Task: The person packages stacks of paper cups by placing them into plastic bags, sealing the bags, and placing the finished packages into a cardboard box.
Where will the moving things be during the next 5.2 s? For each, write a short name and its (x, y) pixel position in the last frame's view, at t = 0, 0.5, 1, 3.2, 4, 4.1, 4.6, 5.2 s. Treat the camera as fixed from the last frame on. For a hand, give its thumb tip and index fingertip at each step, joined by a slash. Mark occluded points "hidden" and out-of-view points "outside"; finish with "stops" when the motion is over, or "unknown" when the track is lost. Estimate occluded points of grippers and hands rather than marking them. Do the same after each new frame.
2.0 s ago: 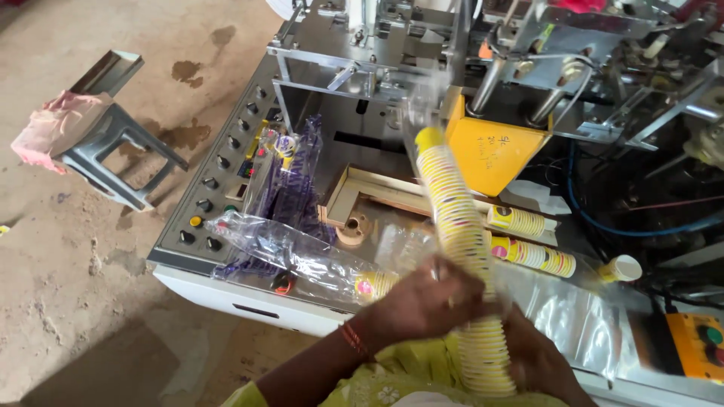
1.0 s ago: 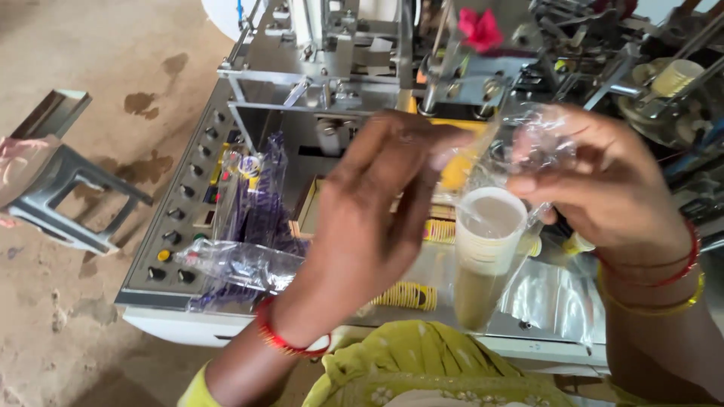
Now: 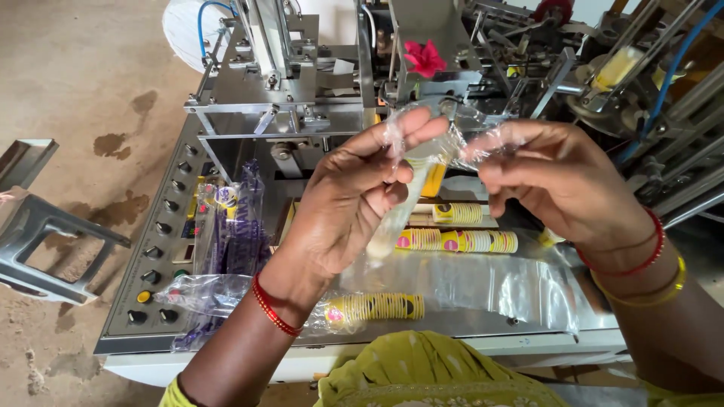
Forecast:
long stack of paper cups in a clear sleeve: (405, 198) (434, 213) (433, 220) hidden hidden hidden hidden hidden
yellow paper cup stack with dark logo: (460, 214) (460, 214) (460, 214) (460, 214) (435, 224) (381, 215) (307, 197) (307, 197)
yellow paper cup stack with pink logo: (480, 241) (480, 241) (480, 241) (480, 241) (480, 241) (480, 241) (453, 254) (379, 224)
left hand: (395, 158)/(415, 114) (433, 190)/(459, 175) (422, 177)/(426, 154) outside (317, 315)/(337, 291) (322, 311)/(336, 298) (364, 288)/(365, 284) (337, 291)/(336, 290)
right hand: (496, 165)/(476, 148) (473, 175)/(460, 163) (449, 137)/(442, 138) (473, 225)/(475, 223) (456, 242)/(480, 221) (445, 238)/(460, 212) (487, 257)/(489, 245) (412, 224)/(412, 213)

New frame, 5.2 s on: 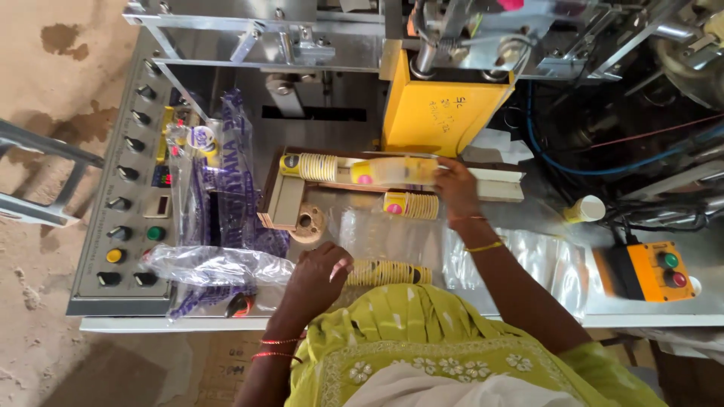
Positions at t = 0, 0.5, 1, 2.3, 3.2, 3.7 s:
clear plastic bag: (224, 267) (224, 267) (224, 267) (412, 201) (366, 287) (347, 264)
yellow paper cup stack with pink logo: (396, 172) (367, 173) (363, 172) hidden hidden hidden
yellow paper cup stack with pink logo: (385, 274) (385, 274) (385, 274) (385, 274) (384, 270) (395, 259)
left hand: (347, 267)/(346, 266) (346, 267)/(345, 267) (346, 269)/(344, 267) (272, 240)/(270, 226) (320, 269)/(328, 273) (321, 231)/(335, 238)
right hand: (436, 175)/(438, 160) (393, 177)/(399, 164) (385, 184)/(379, 163) (565, 181)/(562, 177) (426, 269)/(423, 274) (435, 250)/(424, 259)

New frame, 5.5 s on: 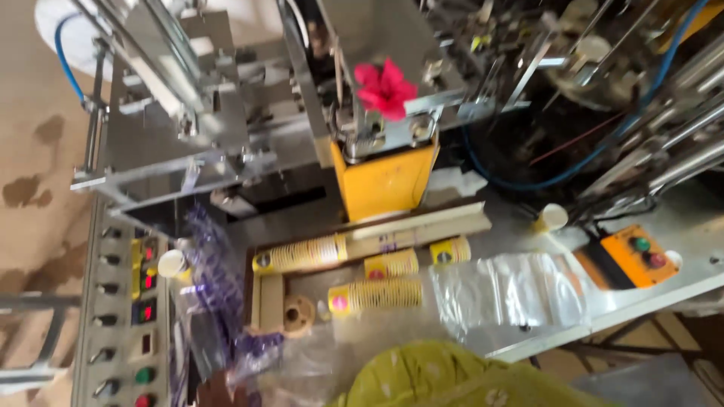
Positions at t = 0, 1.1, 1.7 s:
clear plastic bag: (288, 362) (286, 373) (308, 357)
short yellow cup stack with dark logo: (450, 251) (427, 261) (433, 267)
left hand: (247, 380)/(227, 367) (376, 360)/(373, 351) (402, 380)/(388, 348)
right hand: (503, 136)/(555, 113) (415, 266)/(416, 271) (409, 341)/(414, 334)

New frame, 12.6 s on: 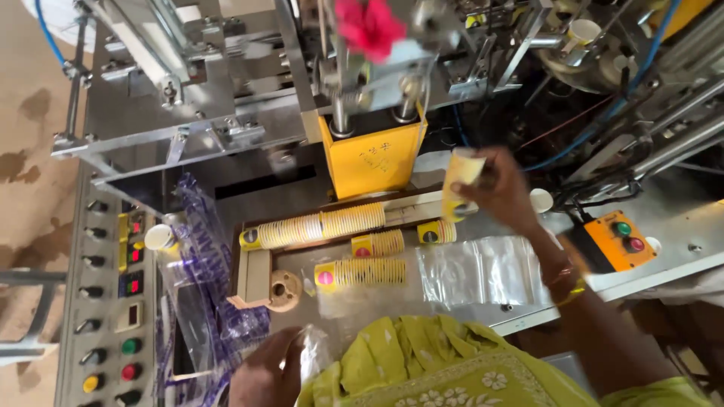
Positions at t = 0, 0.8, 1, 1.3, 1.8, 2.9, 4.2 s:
clear plastic bag: (313, 353) (303, 342) (303, 342) (303, 342) (303, 342) (303, 342) (321, 307)
yellow paper cup stack with dark logo: (313, 227) (337, 226) (337, 227) (339, 223) (334, 225) (331, 229) (406, 297)
small stack of yellow paper cups: (462, 183) (410, 214) (407, 214) (409, 210) (424, 205) (420, 209) (432, 214)
left hand: (301, 338)/(301, 326) (395, 287)/(395, 283) (406, 273)/(404, 268) (405, 251)/(401, 251) (399, 253)/(396, 253) (407, 250)/(410, 247) (331, 250)/(332, 244)
right hand: (461, 180)/(476, 156) (422, 210)/(421, 203) (421, 212)/(420, 205) (415, 217)/(421, 203) (421, 217)/(431, 191) (421, 215)/(427, 195) (389, 272)/(381, 224)

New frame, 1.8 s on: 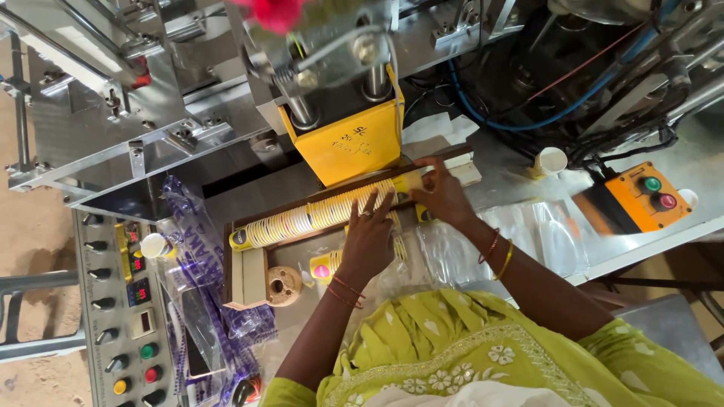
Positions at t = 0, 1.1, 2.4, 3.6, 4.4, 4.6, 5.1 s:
clear plastic bag: (281, 352) (281, 352) (297, 314) (206, 349) outside outside outside
yellow paper cup stack with dark logo: (315, 215) (309, 222) (389, 292) (328, 370) outside outside outside
small stack of yellow paper cups: (412, 181) (410, 184) (415, 195) (415, 195) (415, 195) hidden hidden
left hand: (389, 236)/(386, 236) (396, 233)/(400, 228) (309, 246)/(310, 240) (307, 361)/(301, 351) outside outside outside
right hand: (411, 193)/(420, 163) (412, 190)/(418, 166) (363, 273)/(355, 216) (355, 383)/(331, 325) outside outside outside

